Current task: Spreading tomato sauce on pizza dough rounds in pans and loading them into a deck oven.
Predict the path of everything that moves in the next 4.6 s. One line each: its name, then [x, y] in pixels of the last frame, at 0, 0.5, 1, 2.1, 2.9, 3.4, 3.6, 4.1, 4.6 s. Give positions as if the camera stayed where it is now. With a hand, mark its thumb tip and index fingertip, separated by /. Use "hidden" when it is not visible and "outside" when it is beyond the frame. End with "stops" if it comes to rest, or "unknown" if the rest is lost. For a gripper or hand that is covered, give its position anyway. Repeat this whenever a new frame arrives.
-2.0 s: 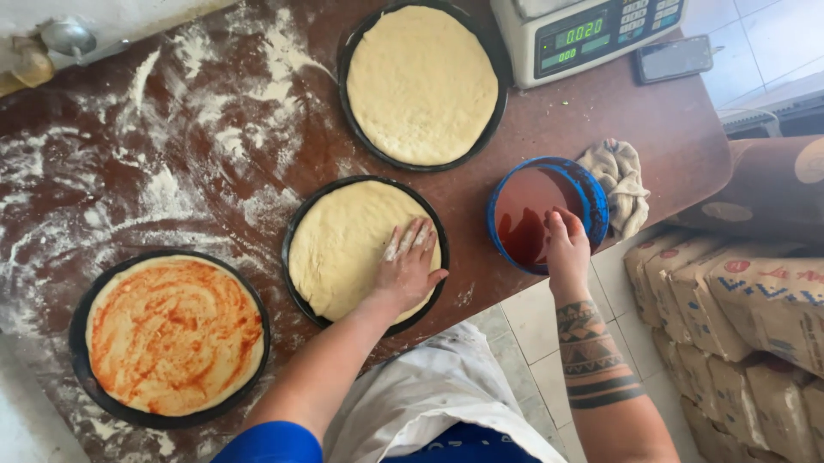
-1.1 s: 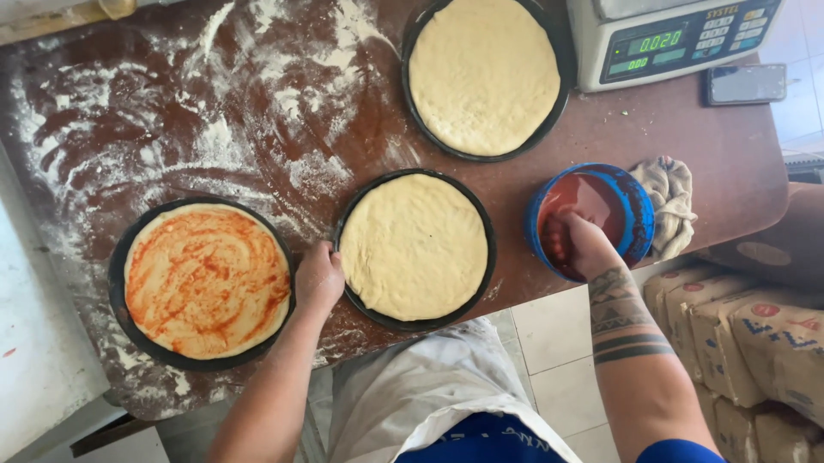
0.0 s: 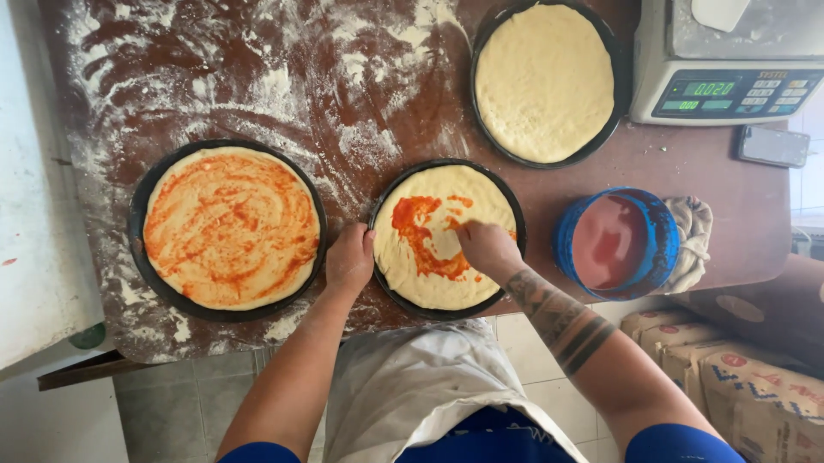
left hand: [374, 231]/[367, 230] [373, 232]/[366, 229] [373, 231]/[365, 228] [368, 227]/[366, 230] [370, 226]/[366, 230] [381, 250]/[374, 265] [394, 288]/[395, 303] [379, 244]/[367, 265] [404, 294]/[400, 303]
right hand: [452, 236]/[462, 242] [390, 284]/[384, 234] [411, 213]/[441, 174] [409, 278]/[400, 224] [395, 317]/[377, 260] [492, 264]/[509, 217] [582, 219]/[599, 198] [611, 237]/[605, 245] [516, 213]/[526, 228]

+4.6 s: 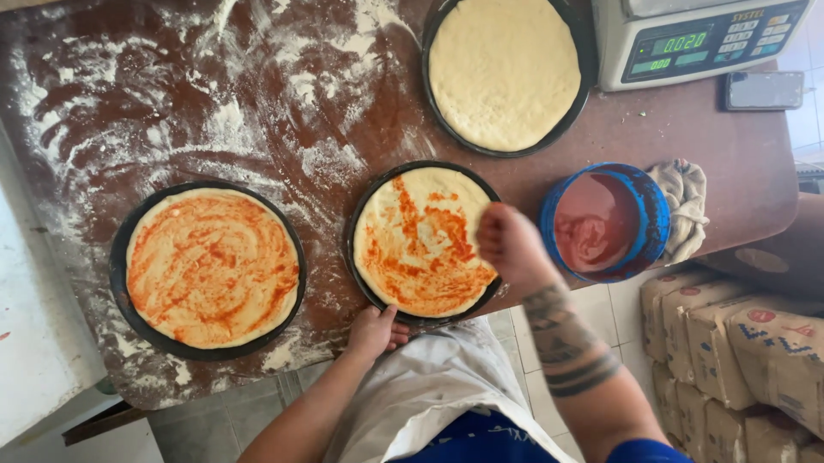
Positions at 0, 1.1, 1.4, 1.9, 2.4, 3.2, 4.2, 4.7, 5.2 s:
left hand: [392, 306]/[392, 315] [386, 299]/[382, 314] [385, 300]/[383, 314] [374, 288]/[376, 307] [372, 290]/[376, 297] [386, 307]/[385, 319] [387, 307]/[386, 319] [386, 306]/[387, 320] [377, 299]/[387, 317]
right hand: [482, 213]/[495, 228] [387, 226]/[418, 185] [380, 308]/[365, 254] [380, 326]/[359, 271] [376, 288]/[371, 237] [378, 243]/[400, 195] [403, 224]/[436, 187] [365, 256]/[379, 202] [395, 262]/[399, 208]

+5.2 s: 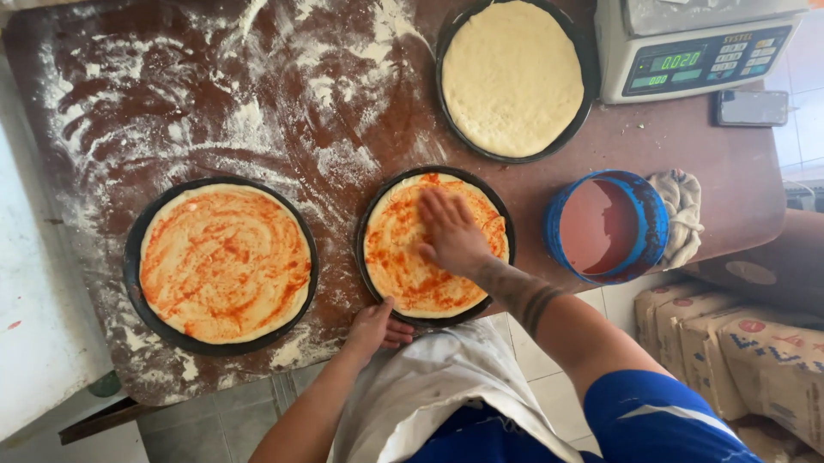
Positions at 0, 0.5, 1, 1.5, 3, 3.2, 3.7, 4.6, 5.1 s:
round black pan with pizza dough: [435, 246] [435, 246] [356, 161] [304, 107] stops
round black pan with pizza dough: [514, 78] [514, 78] [514, 78] [514, 78] [464, 223] [464, 221] [462, 222] [443, 232] [452, 243]
left hand: [389, 294]/[397, 314] [390, 296]/[387, 307] [335, 231]/[339, 235] [431, 152]/[429, 161] [519, 306]/[504, 268] [526, 307]/[509, 266] [538, 256]/[516, 221] [372, 263]/[360, 252] [383, 265]/[369, 260]
right hand: [408, 257]/[414, 204] [431, 295]/[433, 247] [596, 207]/[544, 200] [704, 238]/[661, 229] [637, 204]/[616, 212] [640, 208]/[619, 215] [637, 208]/[616, 215] [587, 217]/[590, 222] [546, 210]/[547, 226]

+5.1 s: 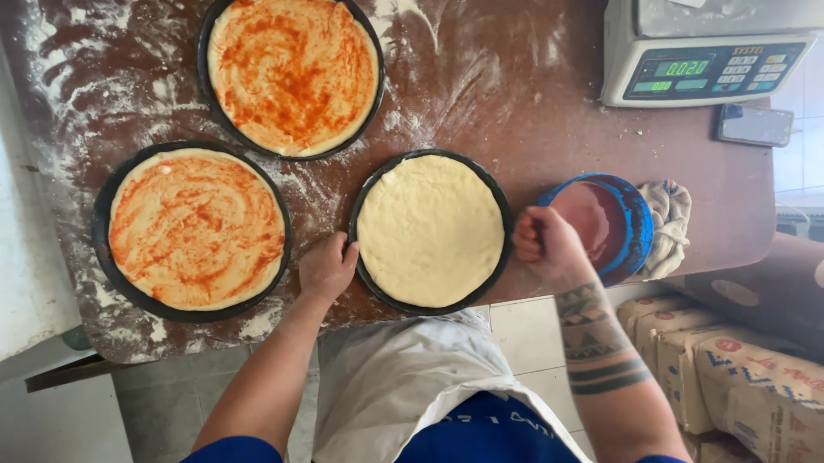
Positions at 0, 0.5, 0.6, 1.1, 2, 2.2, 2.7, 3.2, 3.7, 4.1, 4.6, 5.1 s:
right hand: [526, 207]/[526, 224] [414, 248]/[420, 259] [435, 247]/[439, 253] [472, 240]/[469, 230] [579, 225]/[574, 240] [513, 220]/[522, 235] [460, 218]/[467, 231] [604, 208]/[595, 218] [582, 225]/[588, 230] [432, 267]/[455, 229] [395, 263]/[393, 209] [382, 242]/[397, 195]

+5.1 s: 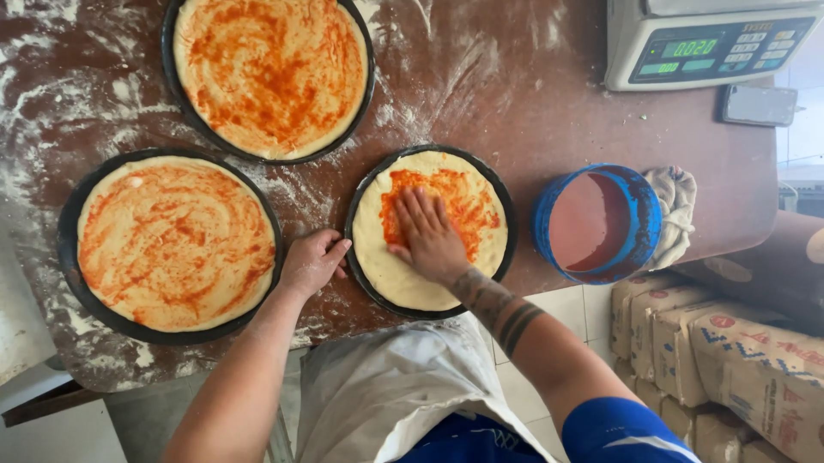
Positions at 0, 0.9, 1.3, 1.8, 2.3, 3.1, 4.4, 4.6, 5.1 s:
round black pan with pizza dough: [430, 231] [430, 231] [431, 232] [431, 231] [433, 233] [414, 228] [429, 225] [442, 216] [440, 221]
left hand: [349, 245]/[345, 243] [350, 245]/[346, 243] [349, 247]/[346, 243] [348, 244]/[348, 245] [348, 244]/[350, 246] [386, 306]/[393, 326] [347, 256]/[354, 272] [413, 293]/[416, 308] [390, 281]/[402, 308]
right hand: [384, 249]/[398, 197] [377, 251]/[391, 196] [370, 306]/[358, 248] [387, 324]/[364, 272] [385, 320]/[362, 262] [460, 267]/[477, 221] [409, 211]/[442, 169] [400, 252]/[422, 204] [430, 220]/[454, 174]

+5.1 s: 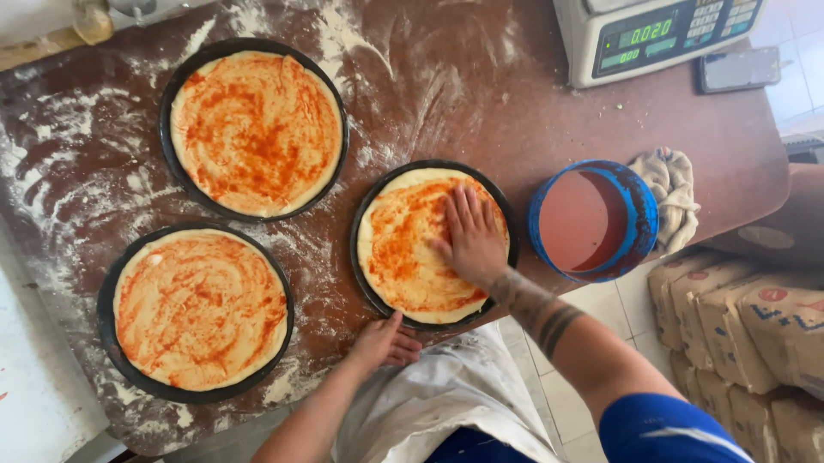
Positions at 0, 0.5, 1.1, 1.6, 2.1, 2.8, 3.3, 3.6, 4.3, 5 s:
left hand: [397, 310]/[415, 334] [400, 310]/[416, 335] [403, 310]/[418, 332] [370, 326]/[384, 336] [320, 345]/[336, 352] [324, 340]/[334, 342] [327, 343]/[332, 344] [336, 346]/[339, 345] [344, 339]/[349, 338] [345, 345]/[352, 344]
right hand: [422, 246]/[437, 199] [413, 234]/[424, 183] [359, 298]/[354, 246] [391, 247]/[400, 198] [457, 360]/[431, 308] [451, 331]/[453, 321] [463, 275]/[460, 287] [427, 268]/[416, 290] [442, 370]/[422, 331] [590, 244]/[593, 217]

